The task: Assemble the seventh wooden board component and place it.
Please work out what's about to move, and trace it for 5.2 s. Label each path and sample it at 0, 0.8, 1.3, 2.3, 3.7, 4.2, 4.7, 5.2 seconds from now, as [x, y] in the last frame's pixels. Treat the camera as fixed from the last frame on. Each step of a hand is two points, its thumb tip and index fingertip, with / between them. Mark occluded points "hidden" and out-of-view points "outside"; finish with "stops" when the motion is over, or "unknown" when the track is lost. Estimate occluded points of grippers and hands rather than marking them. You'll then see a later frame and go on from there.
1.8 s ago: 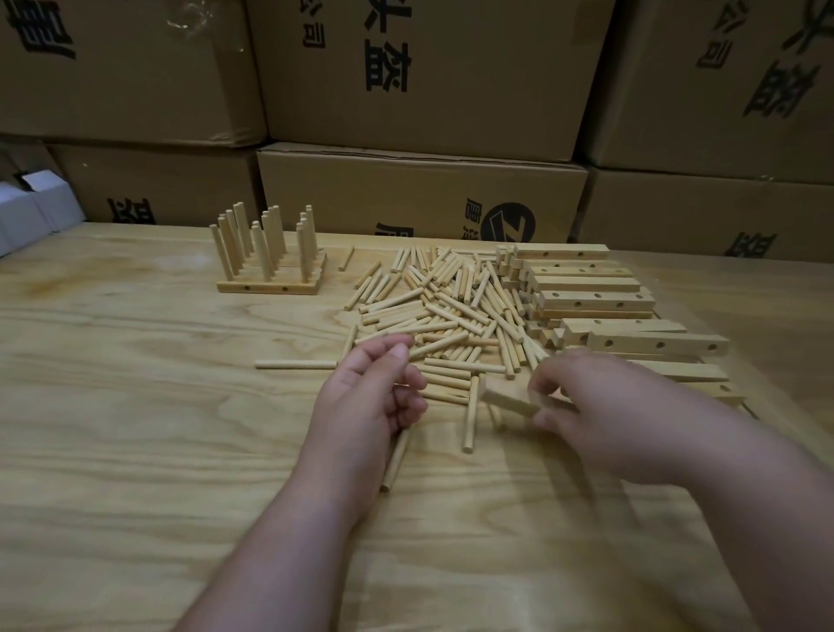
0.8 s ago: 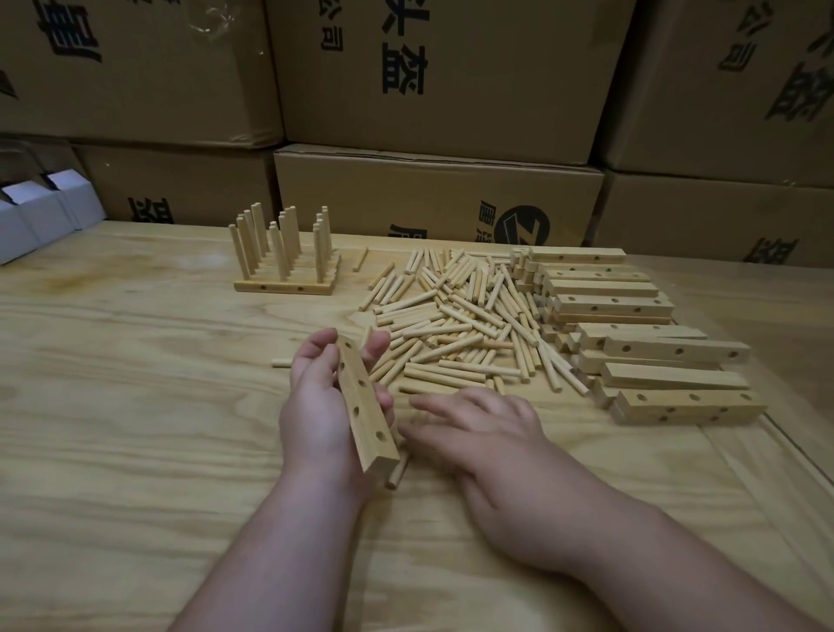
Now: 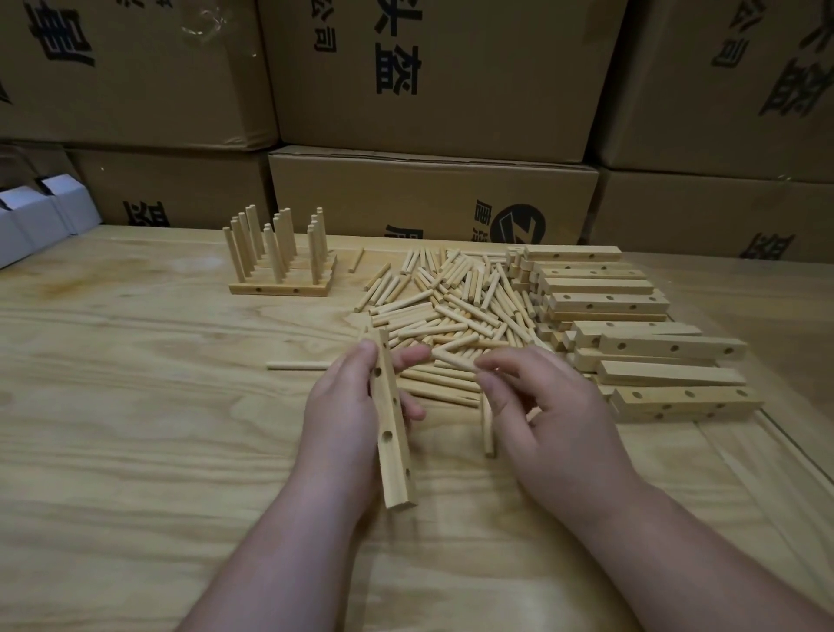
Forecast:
wooden bar with drilled holes: [390, 420] [398, 468] [409, 437] [412, 432] [436, 394] [398, 386] stops
round wooden dowel: [472, 366] [465, 391] [485, 372] [488, 371] [512, 358] [455, 309] [451, 307] [446, 303]
round wooden dowel: [489, 422] [489, 422] [489, 422] [489, 422] [489, 422] [489, 422] [491, 406] [492, 404]
left hand: [367, 339]/[406, 341] [408, 354]/[424, 349] [427, 355]/[432, 344] [435, 361]/[433, 338] [439, 362]/[452, 358] [392, 345]/[417, 345] [387, 343]/[416, 347] [385, 343]/[416, 347]
right hand: [487, 375]/[475, 358] [473, 391]/[463, 385] [495, 374]/[484, 368] [502, 366]/[488, 365] [506, 361]/[505, 338] [449, 419]/[504, 438] [481, 412]/[505, 431] [497, 408]/[510, 426]

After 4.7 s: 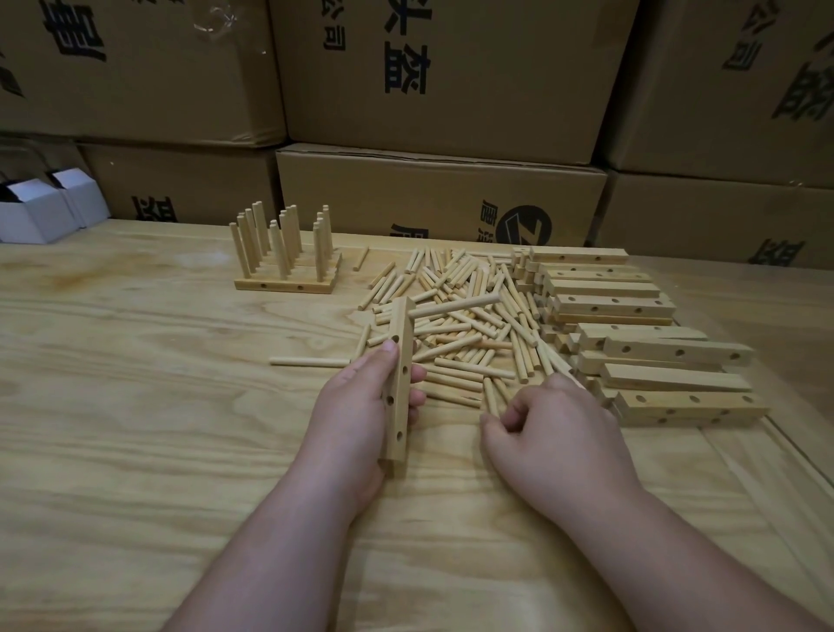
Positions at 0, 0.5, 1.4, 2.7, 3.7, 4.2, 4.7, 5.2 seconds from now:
wooden bar with drilled holes: [397, 384] [395, 383] [395, 383] [416, 386] [420, 394] [421, 391] [388, 368] [386, 366]
round wooden dowel: [455, 306] [450, 303] [448, 301] [488, 326] [488, 334] [489, 326] [426, 277] [423, 278]
round wooden dowel: [493, 407] [494, 404] [499, 365] [468, 395] [473, 402] [481, 395] [437, 339] [434, 334]
round wooden dowel: hidden hidden hidden hidden hidden hidden [520, 391] [481, 366]
left hand: [390, 342]/[419, 345] [388, 341]/[419, 346] [388, 341]/[416, 346] [415, 346]/[437, 356] [413, 356]/[443, 391] [412, 351]/[450, 382] [360, 326]/[425, 346] [373, 335]/[412, 359]
right hand: [483, 412]/[507, 433] [500, 409]/[511, 427] [498, 368]/[499, 385] [463, 398]/[453, 383] [451, 400]/[443, 403] [456, 396]/[463, 395] [524, 388]/[536, 400] [497, 370]/[492, 375]

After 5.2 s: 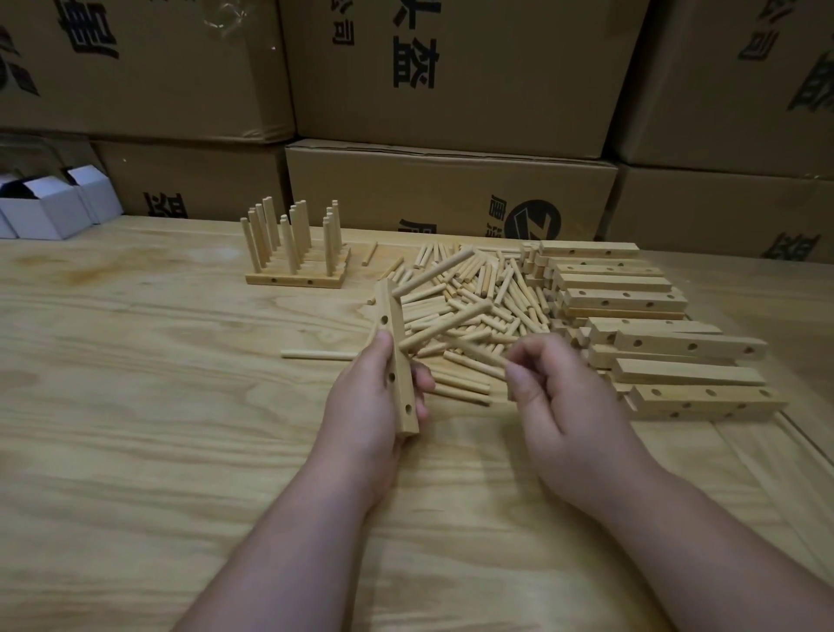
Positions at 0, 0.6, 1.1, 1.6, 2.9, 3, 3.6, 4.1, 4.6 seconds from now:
wooden bar with drilled holes: [397, 358] [392, 354] [394, 355] [407, 356] [445, 379] [433, 373] [283, 260] [284, 298] hidden
round wooden dowel: [434, 271] [442, 285] [445, 286] [460, 282] [375, 309] [374, 310] [226, 210] [235, 262] hidden
round wooden dowel: [446, 326] [451, 338] [454, 341] [467, 343] [439, 317] [439, 314] [276, 208] [277, 264] hidden
round wooden dowel: [493, 358] [455, 402] [456, 411] [469, 411] [502, 323] [505, 319] [329, 210] [321, 267] hidden
left hand: [384, 328]/[423, 352] [386, 323]/[415, 342] [386, 326]/[418, 344] [396, 332]/[436, 356] [365, 314]/[401, 325] [334, 313]/[375, 310] [356, 319]/[409, 320] [345, 321]/[392, 315] unknown
right hand: [508, 363]/[503, 367] [471, 401]/[458, 397] [458, 418]/[435, 407] [455, 417]/[456, 394] [496, 384]/[501, 359] [498, 383]/[504, 360] [330, 252]/[336, 251] [322, 295]/[328, 297] unknown

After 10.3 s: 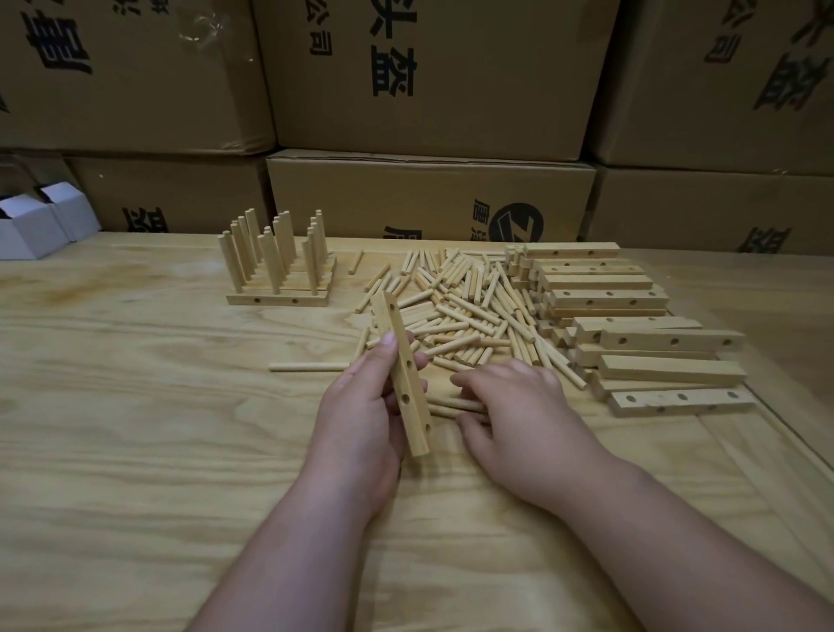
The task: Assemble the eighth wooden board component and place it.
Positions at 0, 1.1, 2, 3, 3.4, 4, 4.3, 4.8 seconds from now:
wooden bar with drilled holes: [403, 374] [391, 374] [408, 397] [428, 409] [416, 412] [426, 425] [426, 427] [432, 431]
round wooden dowel: [456, 403] [455, 411] [501, 349] [484, 363] [486, 353] [487, 356] [487, 358] [493, 363]
round wooden dowel: [453, 414] [436, 417] [435, 425] [431, 443] [429, 451] hidden hidden hidden
round wooden dowel: hidden [443, 413] [436, 449] [428, 468] [424, 476] hidden hidden hidden
left hand: [394, 336]/[417, 336] [383, 335]/[409, 330] [393, 338]/[430, 346] [430, 351]/[451, 359] [416, 341]/[441, 341] [439, 351]/[458, 403] [439, 353]/[459, 403] [447, 357]/[463, 415]
right hand: [455, 409]/[445, 381] [430, 418]/[425, 397] [477, 347]/[469, 338] [463, 367]/[468, 359] [470, 347]/[466, 349] [473, 347]/[468, 352] [468, 350]/[466, 356] [472, 353]/[470, 361]

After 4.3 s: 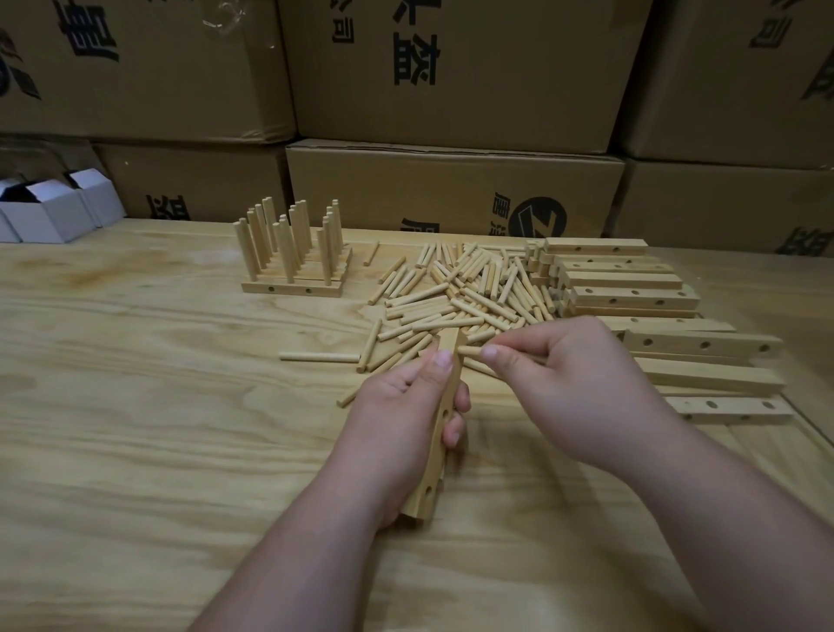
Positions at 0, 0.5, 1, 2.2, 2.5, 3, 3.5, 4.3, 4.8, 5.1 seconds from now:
wooden bar with drilled holes: [435, 424] [441, 429] [421, 409] [410, 396] [407, 398] [407, 399] [411, 402] [412, 407] stops
round wooden dowel: [502, 354] [508, 360] [489, 338] [463, 314] [445, 310] [445, 312] [453, 316] [457, 323] [460, 324] [468, 329]
round wooden dowel: hidden hidden [436, 452] [486, 350] [462, 364] [460, 372] [463, 391] [461, 394] [463, 395] [468, 398]
round wooden dowel: hidden hidden [430, 474] [432, 429] [430, 429] [430, 428] [432, 434] [431, 441] stops
left hand: [450, 347]/[470, 401] [459, 352]/[474, 414] [423, 335]/[453, 363] [399, 328]/[432, 348] [388, 332]/[428, 343] [389, 331]/[431, 337] [392, 330]/[435, 342] [395, 335]/[442, 363] [395, 335]/[450, 357] [400, 335]/[456, 362]
right hand: [482, 345]/[479, 352] [486, 349]/[483, 357] [533, 285]/[512, 322] [508, 325]/[493, 345] [471, 351]/[461, 355] [465, 365]/[454, 374] [439, 389]/[433, 394] [433, 390]/[421, 385] [436, 391]/[429, 413] [446, 395]/[437, 414]

